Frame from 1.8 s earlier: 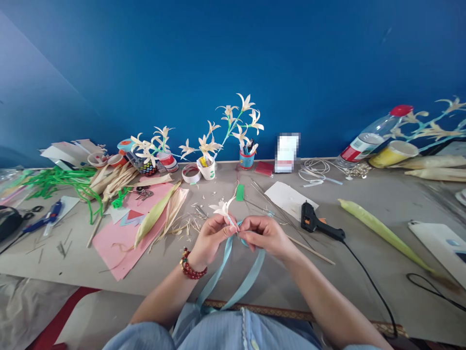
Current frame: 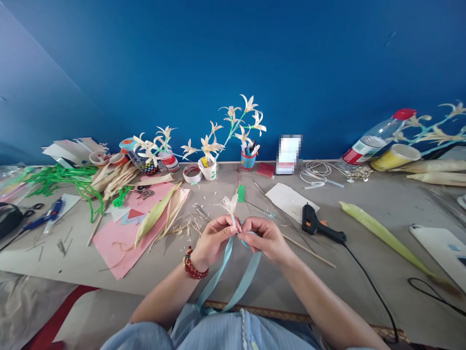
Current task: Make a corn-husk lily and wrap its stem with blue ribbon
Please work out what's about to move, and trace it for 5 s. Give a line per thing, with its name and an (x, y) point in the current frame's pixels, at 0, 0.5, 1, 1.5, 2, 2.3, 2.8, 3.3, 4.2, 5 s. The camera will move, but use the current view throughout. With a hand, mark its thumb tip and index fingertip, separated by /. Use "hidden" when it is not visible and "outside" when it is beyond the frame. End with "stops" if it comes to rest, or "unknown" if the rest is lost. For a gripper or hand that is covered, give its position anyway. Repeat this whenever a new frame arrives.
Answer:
white corn-husk lily: (232, 207) (227, 206) (225, 210) (223, 205) (218, 202) (221, 197) (218, 199) (224, 201) (223, 202) (222, 198)
left hand: (237, 228)/(237, 230) (236, 225)/(235, 228) (234, 230)/(235, 233) (232, 223)/(229, 227) (229, 223)/(229, 226) (228, 218)/(228, 219) (228, 216)/(227, 220) (233, 220)/(230, 226) (230, 224)/(230, 226) (232, 217)/(228, 221)
right hand: (238, 234)/(245, 239) (240, 232)/(242, 239) (236, 235)/(243, 239) (235, 229)/(237, 236) (230, 228)/(238, 231) (229, 221)/(236, 225) (230, 222)/(235, 226) (235, 224)/(242, 231) (231, 230)/(237, 233) (236, 224)/(237, 230)

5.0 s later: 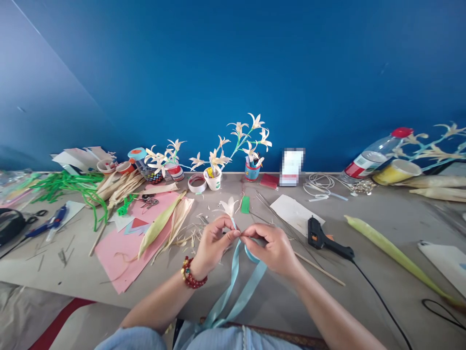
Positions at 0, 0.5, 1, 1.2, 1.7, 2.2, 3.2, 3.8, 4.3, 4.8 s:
left hand: (240, 230)/(236, 234) (239, 238)/(238, 241) (240, 233)/(239, 234) (240, 231)/(237, 234) (241, 242)/(240, 245) (240, 234)/(239, 236) (243, 241)/(242, 246) (241, 235)/(238, 238) (242, 243)/(241, 246) (242, 234)/(238, 238)
right hand: (244, 237)/(245, 244) (242, 244)/(245, 245) (242, 239)/(247, 246) (244, 236)/(246, 245) (243, 247)/(247, 249) (242, 238)/(248, 245) (245, 248)/(248, 250) (244, 239)/(247, 246) (244, 250)/(248, 251) (244, 240)/(247, 246)

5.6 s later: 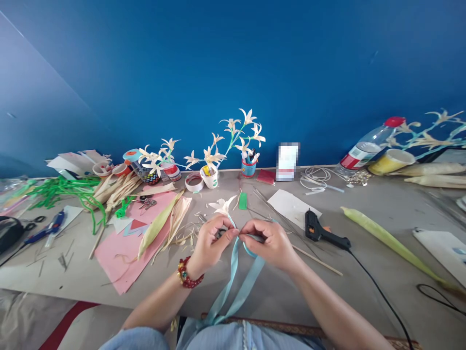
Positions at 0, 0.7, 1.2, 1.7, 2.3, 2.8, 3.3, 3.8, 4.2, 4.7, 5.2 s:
white corn-husk lily: (226, 210) (228, 212) (227, 214) (225, 212) (225, 210) (229, 210) (227, 208) (223, 209) (216, 207) stops
right hand: (242, 237)/(244, 242) (244, 239)/(249, 243) (241, 246)/(243, 246) (240, 245)/(246, 249) (242, 241)/(247, 246) (241, 243)/(247, 246) (243, 239)/(248, 246) (244, 236)/(246, 243) (244, 250)/(240, 253) (295, 243)/(289, 235) (331, 241)/(323, 229)

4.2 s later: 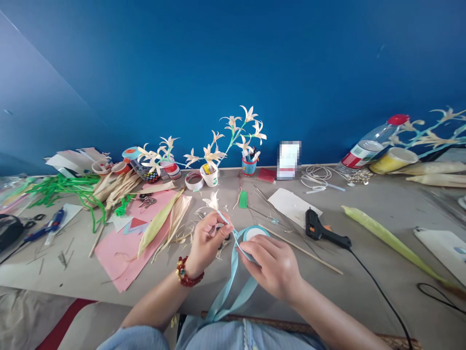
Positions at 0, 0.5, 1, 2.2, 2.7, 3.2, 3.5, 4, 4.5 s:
white corn-husk lily: (216, 206) (215, 208) (218, 208) (217, 208) (210, 216) (209, 214) (215, 213) stops
light blue ribbon: (234, 262) (235, 259) (238, 257) (234, 256) (233, 261) (225, 286) (220, 296) (232, 263) (233, 264)
black hot glue gun: (319, 228) (319, 228) (320, 227) (333, 231) (261, 233) (242, 258) (227, 277) (257, 260) (252, 256)
left hand: (232, 224)/(232, 228) (230, 226)/(229, 231) (232, 229)/(230, 233) (232, 227)/(230, 234) (230, 233)/(230, 238) (230, 229)/(230, 234) (233, 230)/(231, 237) (229, 226)/(228, 231) (232, 228)/(230, 233)
right hand: (245, 249)/(240, 252) (296, 242)/(290, 234) (331, 240)/(324, 228) (328, 240)/(319, 236) (249, 244)/(253, 237) unknown

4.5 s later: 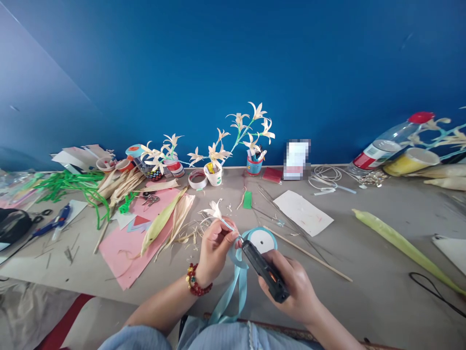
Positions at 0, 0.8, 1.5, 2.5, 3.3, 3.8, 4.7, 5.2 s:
black hot glue gun: (264, 270) (261, 270) (262, 268) (261, 268) (261, 272) (262, 273) (290, 253) (338, 244)
right hand: (265, 270)/(263, 270) (263, 269)/(266, 275) (263, 268)/(267, 274) (263, 268)/(267, 274) (262, 271)/(266, 276) (262, 272)/(267, 277) (303, 264)/(296, 253) (347, 256)/(343, 245)

